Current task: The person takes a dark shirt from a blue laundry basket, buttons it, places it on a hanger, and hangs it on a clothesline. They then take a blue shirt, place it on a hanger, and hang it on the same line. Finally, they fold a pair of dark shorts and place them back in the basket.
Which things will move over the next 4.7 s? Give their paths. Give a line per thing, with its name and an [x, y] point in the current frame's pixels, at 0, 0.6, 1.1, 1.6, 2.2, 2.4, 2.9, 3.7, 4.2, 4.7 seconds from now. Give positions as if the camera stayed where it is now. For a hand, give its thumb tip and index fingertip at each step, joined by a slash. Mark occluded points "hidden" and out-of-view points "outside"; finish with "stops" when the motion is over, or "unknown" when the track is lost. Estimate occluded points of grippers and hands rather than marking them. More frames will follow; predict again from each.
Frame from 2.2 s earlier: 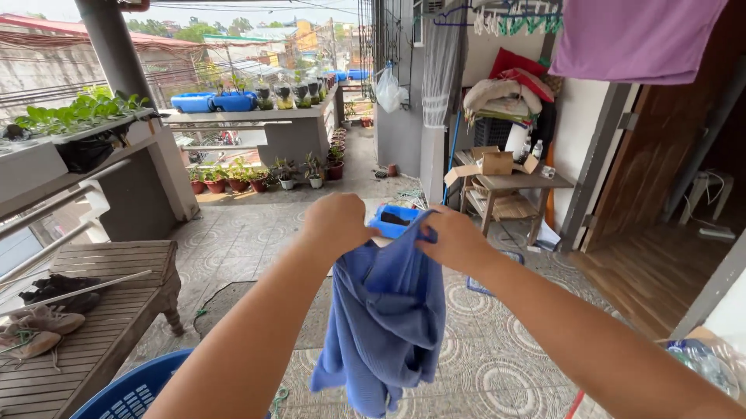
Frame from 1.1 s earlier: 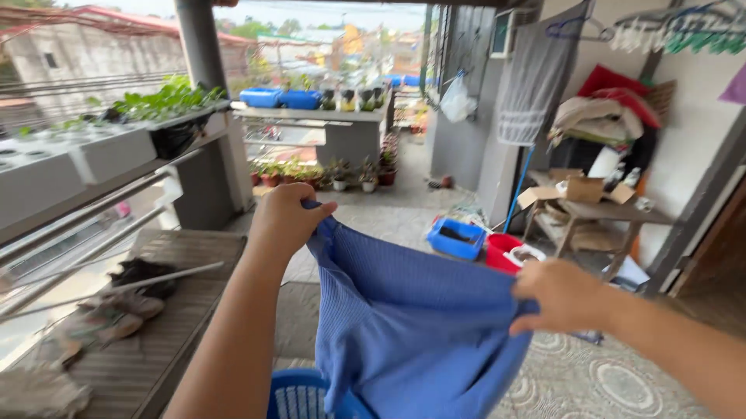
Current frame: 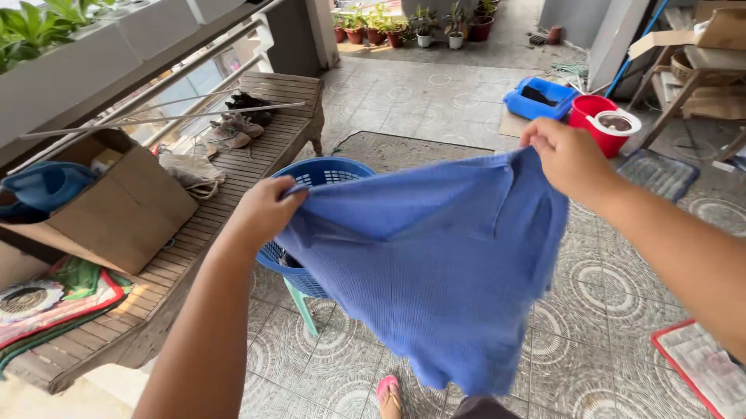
blue ribbed collared shirt: [431, 265] [324, 242] hidden hidden hidden hidden hidden [317, 186] [330, 267] [327, 249]
red plastic hanger: hidden hidden hidden outside outside outside outside outside [376, 171] [372, 156]
left hand: [304, 196]/[300, 199] [250, 220]/[236, 219] [312, 97]/[302, 90] outside outside outside outside [368, 63]/[365, 47] [314, 240]/[296, 240] [279, 216]/[282, 215]
right hand: [534, 142]/[523, 144] [396, 193]/[396, 173] [504, 72]/[510, 62] outside outside outside outside [334, 20]/[340, 4] [394, 171]/[389, 171] [361, 173]/[356, 175]

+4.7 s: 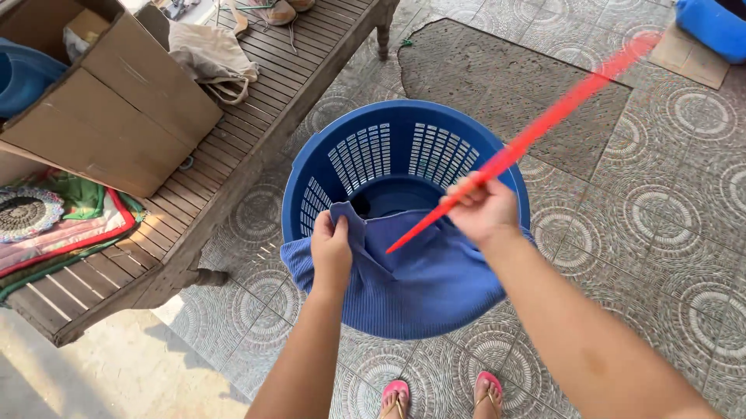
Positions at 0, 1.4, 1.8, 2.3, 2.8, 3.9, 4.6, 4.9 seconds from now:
blue ribbed collared shirt: [402, 277] hidden hidden hidden hidden outside outside outside
red plastic hanger: [513, 151] hidden hidden hidden hidden outside outside outside

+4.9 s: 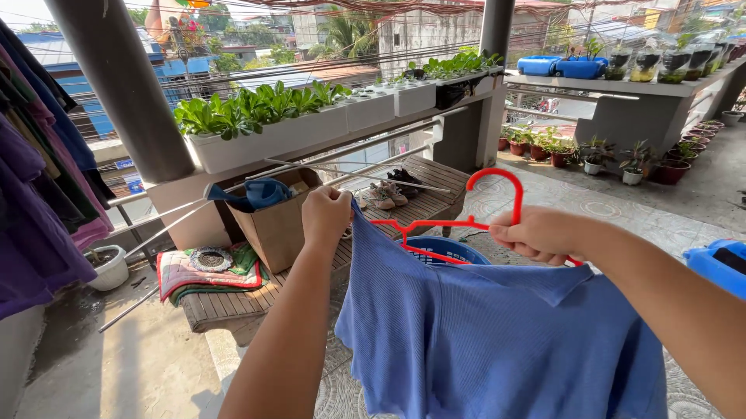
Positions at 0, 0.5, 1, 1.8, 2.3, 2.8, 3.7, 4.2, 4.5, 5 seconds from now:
blue ribbed collared shirt: [490, 338] [481, 336] [507, 327] [486, 336] [483, 345] [450, 328] [215, 213] [79, 25] outside outside
red plastic hanger: [490, 239] [451, 258] [502, 232] [544, 237] [492, 233] [453, 200] [180, 132] outside outside outside
left hand: [347, 199]/[351, 208] [344, 179]/[355, 182] [339, 229]/[358, 221] [358, 207]/[354, 227] [365, 253]/[372, 242] [357, 194]/[353, 195] [44, 155]/[57, 134] outside outside outside
right hand: [494, 233]/[507, 245] [457, 259]/[466, 274] [499, 211]/[526, 231] [543, 217]/[559, 249] [489, 213]/[502, 240] [451, 178]/[459, 197] [294, 145]/[294, 119] outside outside outside

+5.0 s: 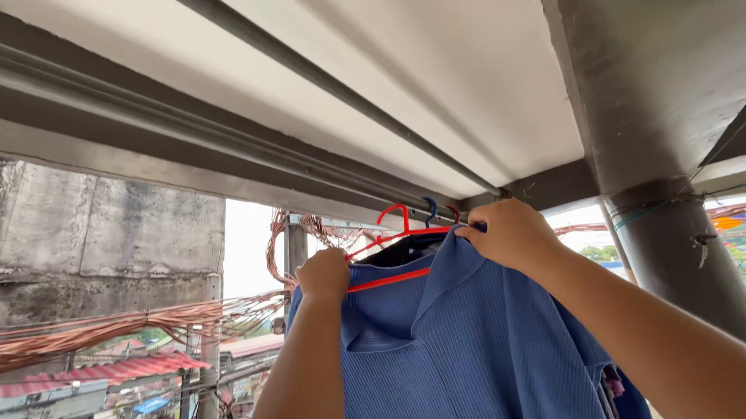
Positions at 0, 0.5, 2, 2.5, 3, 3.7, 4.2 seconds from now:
blue ribbed collared shirt: [449, 343] [488, 363] hidden hidden hidden hidden hidden
red plastic hanger: [402, 244] [421, 239] hidden hidden hidden hidden hidden
left hand: [340, 263]/[340, 266] [355, 255]/[357, 260] unknown
right hand: [462, 233]/[472, 240] [480, 218]/[494, 225] unknown

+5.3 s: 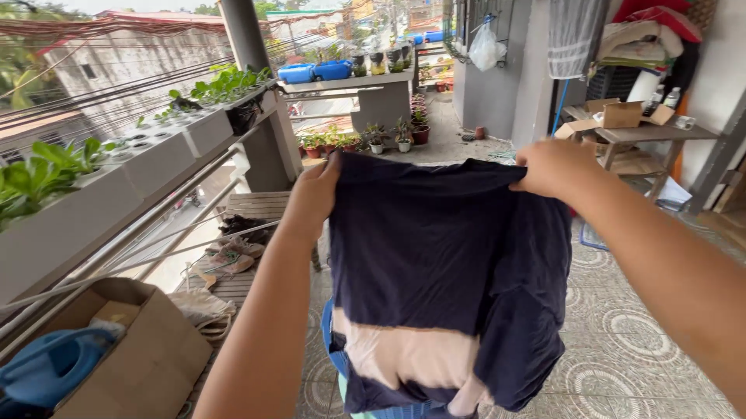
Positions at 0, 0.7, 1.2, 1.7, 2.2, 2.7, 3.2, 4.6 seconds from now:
navy shirt with pale pink band: [443, 285] [428, 280] [443, 302] [466, 304] [548, 291] [686, 280] [713, 257] [619, 352]
left hand: [338, 155]/[350, 172] [406, 173]/[408, 166] [438, 180]/[421, 140] [458, 186]/[458, 177] [598, 236]/[542, 169] [533, 274]/[532, 296] [550, 288]/[553, 287] [626, 287]/[565, 247]
right hand: [510, 188]/[518, 173] [434, 186]/[435, 180] [438, 151]/[436, 142] [476, 169]/[478, 176] [612, 77]/[608, 82] [710, 13]/[707, 22] outside [585, 233]/[579, 230]

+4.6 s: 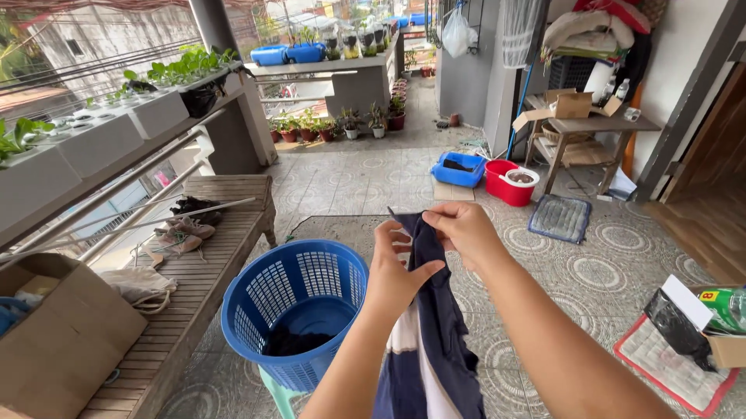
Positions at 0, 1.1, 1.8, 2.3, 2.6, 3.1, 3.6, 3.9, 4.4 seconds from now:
navy shirt with pale pink band: [429, 326] [417, 303] [482, 346] [463, 300] [446, 296] [427, 315] [458, 329] [425, 314] [355, 316]
left hand: [442, 265]/[399, 229] [403, 257]/[387, 230] [473, 279]/[463, 265] [480, 279]/[465, 224] [433, 226]/[427, 223] [421, 230]/[423, 228] [385, 293]/[404, 304] [355, 250]/[366, 253] [314, 247]/[324, 251]
right hand: [423, 216]/[422, 213] [388, 269]/[374, 238] [492, 249]/[488, 242] [500, 217]/[506, 204] [465, 274]/[478, 240] [441, 276]/[442, 258] [486, 249]/[490, 240] [462, 234]/[461, 235] [408, 269]/[398, 270]

